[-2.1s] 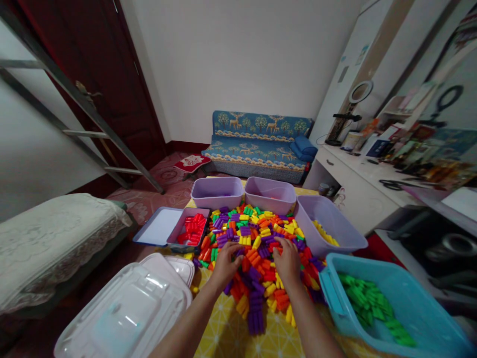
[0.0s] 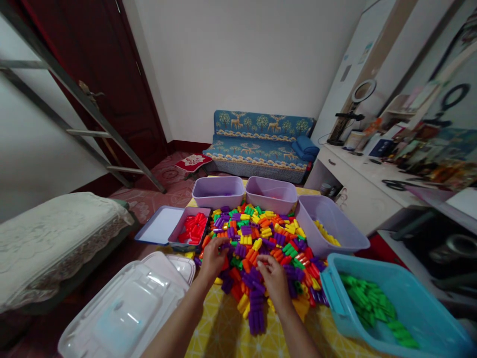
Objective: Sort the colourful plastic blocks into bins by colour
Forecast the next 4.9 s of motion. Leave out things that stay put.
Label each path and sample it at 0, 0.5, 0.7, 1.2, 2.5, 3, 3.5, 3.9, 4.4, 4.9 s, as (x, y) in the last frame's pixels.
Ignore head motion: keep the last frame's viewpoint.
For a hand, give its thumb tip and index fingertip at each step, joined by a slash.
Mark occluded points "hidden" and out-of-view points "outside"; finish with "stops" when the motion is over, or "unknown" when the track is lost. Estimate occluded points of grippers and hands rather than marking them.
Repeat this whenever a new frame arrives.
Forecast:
green plastic block: hidden hidden hidden hidden (289, 251) (362, 275) hidden hidden hidden hidden
left hand: (226, 249)/(231, 240) (251, 257)/(251, 245) (249, 262)/(251, 260) (246, 258)/(247, 253) (245, 264)/(249, 255) (244, 264)/(249, 257) (239, 265)/(241, 252) (238, 269)/(240, 247) (234, 270)/(238, 254) (242, 270)/(249, 262)
right hand: (258, 260)/(257, 258) (253, 259)/(253, 254) (251, 265)/(250, 259) (258, 263)/(257, 252) (293, 251)/(293, 246) (356, 267)/(337, 252) (267, 269)/(274, 255) (244, 262)/(242, 244) (265, 257)/(265, 246) (262, 252)/(264, 243)

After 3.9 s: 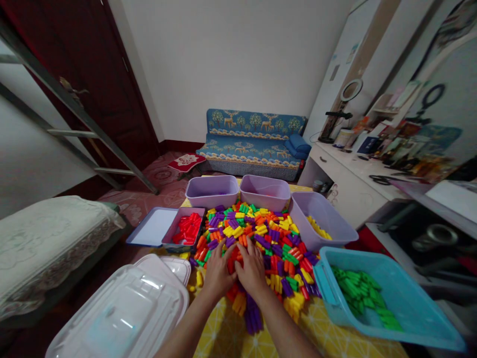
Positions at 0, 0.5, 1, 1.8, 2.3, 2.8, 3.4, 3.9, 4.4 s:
red plastic block: hidden hidden hidden (248, 262) (245, 256) (215, 243) (194, 221) hidden hidden
left hand: (234, 267)/(236, 245) (230, 269)/(234, 253) (238, 268)/(245, 260) (237, 268)/(245, 262) (241, 257)/(240, 245) (218, 245)/(215, 235) (199, 225)/(196, 216) (237, 250)/(245, 234) (240, 242)/(241, 235)
right hand: (240, 260)/(238, 242) (260, 254)/(260, 244) (257, 250)/(259, 240) (262, 271)/(255, 266) (251, 251)/(249, 255) (253, 248)/(256, 234) (254, 252)/(254, 236) stops

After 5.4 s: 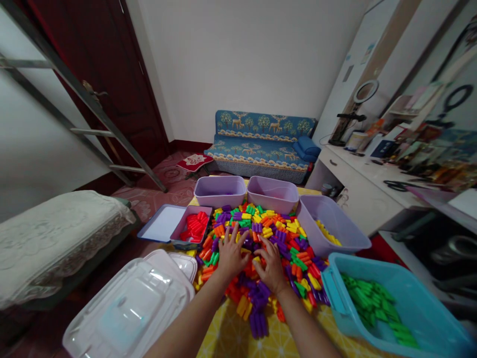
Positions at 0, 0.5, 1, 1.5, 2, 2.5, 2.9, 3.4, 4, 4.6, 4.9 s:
yellow plastic block: (258, 262) (258, 263) (314, 224) hidden hidden hidden hidden hidden hidden hidden hidden
purple plastic block: hidden hidden hidden hidden (254, 237) (256, 245) (269, 242) (266, 248) (256, 247) (245, 245) (227, 216)
left hand: (247, 255)/(249, 232) (248, 255)/(250, 235) (248, 254)/(250, 235) (248, 254)/(250, 235) (249, 259)/(248, 232) (249, 258)/(250, 234) (249, 259)/(250, 235) (249, 259)/(250, 234) (248, 251)/(249, 242) (247, 246)/(245, 242) (235, 216)/(232, 220)
right hand: (255, 261)/(254, 256) (260, 270)/(255, 259) (310, 222)/(311, 225) (283, 232)/(284, 228) (255, 244)/(253, 229) (258, 252)/(253, 243) (267, 246)/(271, 236) (264, 250)/(265, 245) (257, 251)/(257, 245) (261, 253)/(257, 235) (258, 252)/(257, 236)

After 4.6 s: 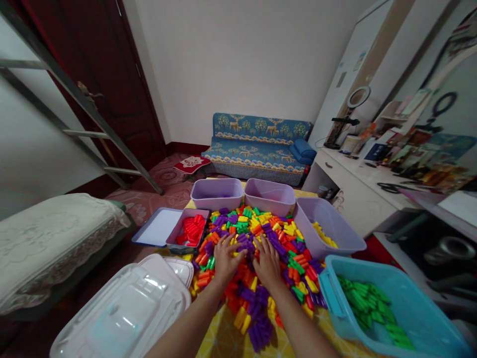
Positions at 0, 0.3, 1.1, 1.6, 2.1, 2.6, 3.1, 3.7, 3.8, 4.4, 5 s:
purple plastic block: (242, 249) (224, 219) hidden hidden hidden hidden hidden hidden hidden hidden hidden
green plastic block: hidden hidden hidden hidden hidden (245, 232) (242, 241) (254, 254) (258, 253) (265, 252) (268, 247)
left hand: (244, 250)/(242, 245) (232, 219)/(229, 223) (236, 233)/(236, 221) (242, 234)/(247, 222) (242, 242)/(252, 236) (242, 236)/(248, 226) (250, 237)/(250, 243) (251, 261)/(252, 253) (250, 262)/(253, 257) (239, 257)/(241, 239) (238, 259)/(240, 241)
right hand: (258, 257)/(255, 239) (256, 256)/(255, 239) (255, 256)/(255, 239) (257, 257)/(255, 239) (257, 257)/(255, 239) (256, 256)/(255, 239) (252, 254)/(256, 239) (256, 255)/(255, 250) (260, 252)/(258, 249) (263, 250)/(262, 245) (253, 244)/(247, 228)

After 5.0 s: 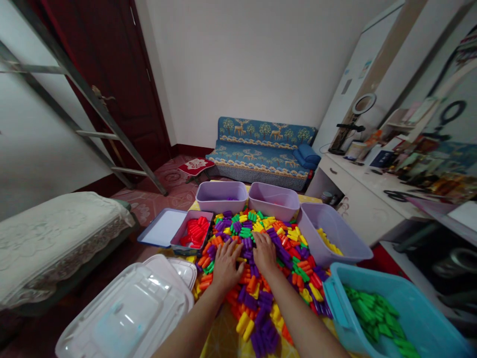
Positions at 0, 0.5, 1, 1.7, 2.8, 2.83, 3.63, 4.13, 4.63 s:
green plastic block: (271, 252) (274, 249) (355, 268) hidden hidden hidden hidden hidden hidden
right hand: (257, 248)/(251, 232) (274, 248)/(273, 247) (348, 269)/(344, 263) (256, 249)/(263, 240) (258, 356)/(253, 315) (258, 357)/(252, 316) (260, 284)/(258, 270) (266, 301)/(258, 283) (258, 264)/(255, 242)

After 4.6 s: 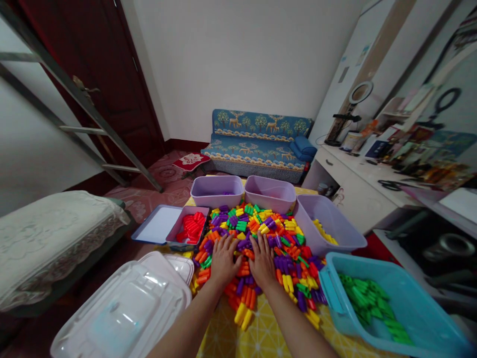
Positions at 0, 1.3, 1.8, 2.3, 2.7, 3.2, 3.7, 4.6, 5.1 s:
purple plastic block: hidden (238, 231) (240, 237) (225, 196) (222, 207) (222, 192) hidden hidden hidden
left hand: (240, 255)/(240, 240) (236, 229)/(240, 231) (242, 241)/(240, 228) (224, 199)/(222, 192) (222, 207)/(219, 201) (221, 190)/(219, 186) (232, 212)/(233, 205) (241, 247)/(246, 244) (242, 249)/(246, 242)

